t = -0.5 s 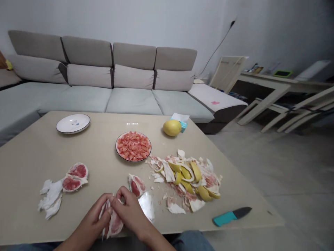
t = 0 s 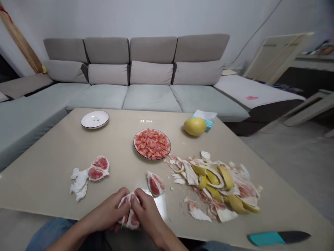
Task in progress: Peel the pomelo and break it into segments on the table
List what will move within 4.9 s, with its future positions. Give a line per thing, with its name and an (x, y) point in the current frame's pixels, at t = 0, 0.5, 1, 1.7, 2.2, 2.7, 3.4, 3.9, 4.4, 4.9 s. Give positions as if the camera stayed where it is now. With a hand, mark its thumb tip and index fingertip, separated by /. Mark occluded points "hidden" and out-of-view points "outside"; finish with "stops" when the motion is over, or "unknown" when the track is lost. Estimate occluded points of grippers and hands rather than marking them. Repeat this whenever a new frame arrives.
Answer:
peeled pomelo piece: (129, 211) (134, 206) (134, 198) (128, 197) (123, 211) (132, 196) (134, 193) (131, 190) (133, 197) (132, 194)
small peeled pomelo piece: hidden hidden hidden (119, 189) (117, 186) (113, 179) (128, 177) stops
left hand: (133, 198)/(133, 205) (134, 199)/(132, 204) (129, 191)/(131, 192) (120, 177)/(124, 181) (118, 173)/(120, 178) (113, 169)/(115, 168) (130, 201)/(136, 183) (133, 200)/(138, 187) (130, 209)/(138, 195) (133, 202)/(137, 191)
right hand: (132, 195)/(134, 205) (133, 196)/(134, 199) (138, 182)/(137, 188) (125, 209)/(128, 193) (128, 207)/(128, 221) (132, 203)/(131, 200) (129, 195)/(133, 193) (133, 199)/(131, 184) (136, 203)/(131, 194) (135, 193)/(132, 184)

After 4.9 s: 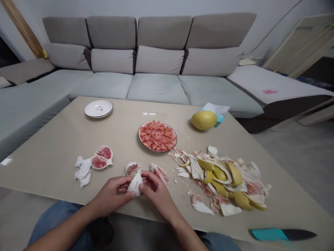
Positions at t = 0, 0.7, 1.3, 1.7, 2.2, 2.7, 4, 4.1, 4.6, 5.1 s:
peeled pomelo piece: (136, 184) (138, 187) (138, 190) (135, 179) (136, 185) (135, 179) (135, 181) (136, 178) (134, 186) (121, 177)
left hand: (137, 192)/(141, 182) (138, 196)/(143, 190) (139, 191)/(137, 199) (136, 184)/(139, 177) (138, 188)/(143, 185) (136, 180)/(140, 177) (133, 177)/(138, 174) (134, 178)/(138, 171) (131, 184)/(135, 180) (117, 174)/(124, 173)
right hand: (139, 184)/(137, 175) (140, 191)/(140, 188) (142, 183)/(142, 188) (137, 182)/(133, 176) (140, 186)/(136, 187) (137, 182)/(136, 177) (139, 182)/(136, 181) (139, 181)/(137, 180) (141, 181)/(137, 182) (152, 177)/(146, 170)

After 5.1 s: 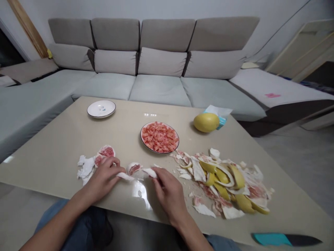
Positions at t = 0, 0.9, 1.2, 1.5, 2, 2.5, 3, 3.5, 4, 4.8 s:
peeled pomelo piece: (124, 176) (123, 184) (121, 178) (123, 183) (114, 175) stops
small peeled pomelo piece: (135, 168) (135, 168) (132, 169) (134, 173) (133, 174) (138, 185) (139, 187) (136, 182) (136, 184) (138, 187)
left hand: (120, 173)/(127, 173) (123, 190)/(131, 172) (116, 184)/(122, 179) (121, 192)/(125, 185) (133, 178)/(138, 172) (137, 194)/(140, 177) (136, 192)/(141, 179) (138, 188)/(142, 174) (136, 189)/(138, 178) (138, 192)/(139, 183)
right hand: (155, 177)/(149, 170) (137, 189)/(126, 177) (143, 179)/(132, 166) (139, 175)/(134, 167) (139, 183)/(134, 178) (142, 193)/(137, 178) (141, 193)/(137, 180) (140, 189)/(137, 175) (139, 192)/(137, 176) (140, 194)/(136, 183)

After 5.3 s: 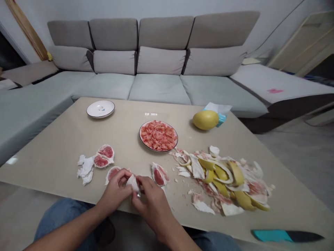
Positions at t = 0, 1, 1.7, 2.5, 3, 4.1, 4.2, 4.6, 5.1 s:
small peeled pomelo piece: (133, 183) (134, 183) (137, 178) (135, 178) (136, 179) (125, 180) (122, 180) (114, 164) (124, 167)
left hand: (132, 188)/(132, 181) (134, 181)/(134, 179) (133, 176)/(135, 173) (136, 180)/(137, 165) (137, 179)/(138, 166) (126, 178)/(126, 181) (122, 178)/(123, 180) (121, 163)/(120, 163) (124, 166)/(125, 164)
right hand: (137, 193)/(134, 180) (135, 188)/(132, 177) (138, 177)/(137, 173) (136, 182)/(134, 167) (139, 177)/(135, 169) (138, 179)/(137, 179) (141, 179)/(139, 178) (139, 170)/(137, 166) (137, 180)/(129, 164)

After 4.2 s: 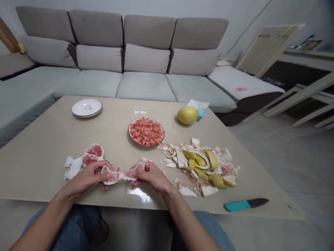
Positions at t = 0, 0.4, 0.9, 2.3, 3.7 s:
small peeled pomelo piece: (112, 176) (104, 162) (114, 164) (114, 161) (114, 161)
peeled pomelo wedge: (146, 161) (146, 161) (146, 161) (130, 175) (129, 174)
left hand: (113, 175)/(113, 177) (111, 160)/(110, 160) (114, 163)/(115, 162) (131, 184)/(131, 173) (128, 190)/(127, 165)
right hand: (131, 173)/(129, 173) (129, 165)/(127, 162) (127, 175)/(119, 161) (131, 183)/(129, 169) (134, 185)/(129, 167)

